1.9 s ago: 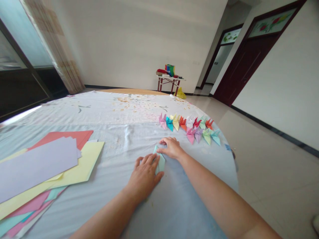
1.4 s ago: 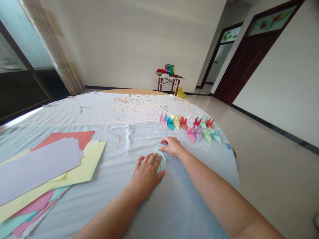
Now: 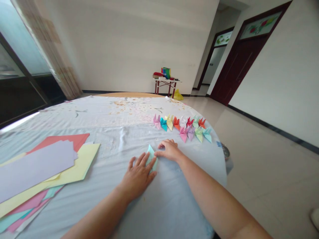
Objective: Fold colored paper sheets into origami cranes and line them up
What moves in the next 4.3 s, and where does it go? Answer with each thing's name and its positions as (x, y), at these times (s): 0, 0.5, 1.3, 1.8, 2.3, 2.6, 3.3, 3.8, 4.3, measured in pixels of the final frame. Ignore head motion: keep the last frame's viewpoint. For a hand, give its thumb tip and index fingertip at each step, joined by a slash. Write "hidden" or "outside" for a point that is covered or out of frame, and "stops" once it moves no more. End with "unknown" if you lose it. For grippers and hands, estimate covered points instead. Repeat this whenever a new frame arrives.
left hand: (155, 172)/(157, 158) (154, 179)/(158, 161) (146, 172)/(155, 170) (162, 179)/(155, 159) (159, 179)/(152, 159) (147, 165)/(145, 155) (150, 163)/(150, 165) (150, 162)/(150, 163) (149, 161)/(151, 162)
right hand: (154, 154)/(159, 149) (155, 158)/(158, 150) (159, 149)/(157, 140) (153, 161)/(148, 151) (158, 157)/(157, 147) (157, 160)/(158, 149) (154, 164)/(153, 160) (154, 161)/(153, 160) (153, 159)/(155, 159)

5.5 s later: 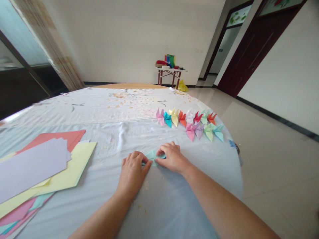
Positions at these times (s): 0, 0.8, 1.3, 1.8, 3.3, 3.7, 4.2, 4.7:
mint green folded paper: (153, 158) (155, 157) (154, 158) (157, 163) (151, 160) stops
left hand: (150, 161)/(147, 164) (148, 163)/(149, 160) (150, 166)/(151, 162) (158, 176)/(153, 178) (149, 169)/(150, 163) (148, 168)/(151, 168) (149, 166)/(150, 168) (148, 163)/(146, 166)
right hand: (155, 160)/(158, 157) (163, 158)/(166, 150) (159, 162)/(158, 155) (161, 156)/(163, 152) (157, 163)/(150, 159) (155, 167)/(151, 159) (154, 164)/(156, 164) (152, 162)/(156, 163)

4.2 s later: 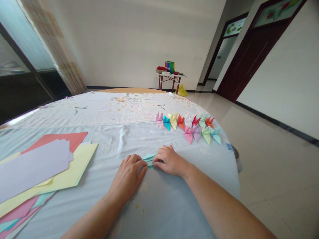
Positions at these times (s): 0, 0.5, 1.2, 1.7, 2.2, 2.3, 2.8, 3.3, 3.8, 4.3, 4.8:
left hand: (148, 167)/(149, 169) (147, 164)/(145, 167) (146, 165)/(144, 164) (143, 165)/(146, 162) (142, 158)/(143, 154) (142, 157)/(143, 155) (145, 160)/(146, 158) (147, 167)/(148, 168) (150, 174)/(152, 172) (151, 174)/(153, 175) (151, 172)/(151, 175)
right hand: (153, 165)/(155, 166) (152, 163)/(155, 164) (150, 163)/(157, 157) (160, 161)/(164, 155) (155, 161)/(157, 156) (156, 162)/(157, 157) (156, 154)/(158, 154) (157, 168)/(154, 159) (157, 172)/(155, 168) (158, 173)/(156, 172) (156, 171)/(157, 168)

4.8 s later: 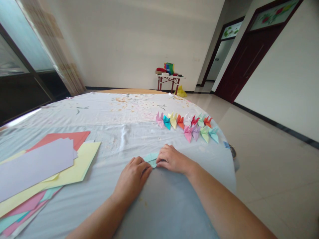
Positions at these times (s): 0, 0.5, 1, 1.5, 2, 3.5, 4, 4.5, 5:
left hand: (152, 168)/(152, 171) (151, 164)/(150, 169) (150, 163)/(148, 169) (150, 164)/(147, 166) (148, 165)/(145, 165) (148, 165)/(150, 163) (149, 167)/(150, 168) (148, 165)/(148, 168) (149, 162)/(147, 167)
right hand: (157, 167)/(158, 165) (155, 163)/(158, 163) (154, 163)/(157, 162) (152, 163)/(159, 160) (159, 162)/(163, 157) (155, 163)/(149, 156) (155, 167)/(153, 164) (153, 164)/(155, 164) (151, 163)/(156, 163)

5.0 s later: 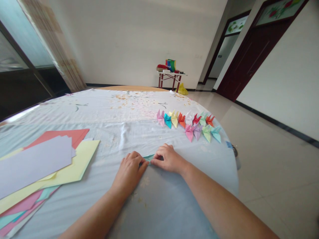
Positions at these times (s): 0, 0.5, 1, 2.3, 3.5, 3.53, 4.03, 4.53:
mint green folded paper: (149, 159) (148, 158) (147, 159) (151, 161) (146, 152) (147, 152) (148, 146) (149, 145)
left hand: (149, 162)/(147, 166) (147, 162)/(145, 165) (146, 162)/(146, 156) (145, 166)/(149, 160) (147, 152)/(145, 153) (148, 151)/(146, 153) (150, 149)/(150, 151) (152, 150)/(153, 148)
right hand: (151, 162)/(156, 163) (150, 161)/(156, 162) (148, 164)/(155, 161) (155, 165)/(156, 155) (149, 149)/(151, 151) (149, 149)/(151, 150) stops

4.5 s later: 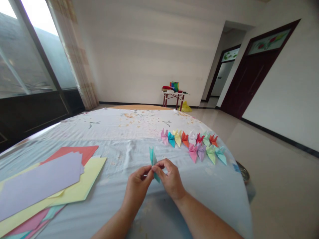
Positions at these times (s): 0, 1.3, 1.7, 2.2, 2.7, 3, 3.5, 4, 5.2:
mint green folded paper: (154, 165) (152, 163) (155, 167) (154, 168) (153, 168) (152, 171) (153, 182) (154, 182) (152, 176)
left hand: (156, 170)/(157, 168) (153, 170)/(150, 165) (153, 170)/(152, 166) (154, 170)/(153, 167) (153, 171)/(150, 168) (152, 170)/(150, 166) (154, 174)/(147, 168) (152, 186)/(158, 185) (150, 193)/(157, 183)
right hand: (155, 167)/(155, 169) (156, 163)/(153, 160) (159, 163)/(157, 165) (159, 164)/(157, 167) (158, 165)/(157, 168) (157, 166)/(157, 170) (158, 172)/(160, 178) (156, 176)/(158, 174) (155, 177)/(150, 173)

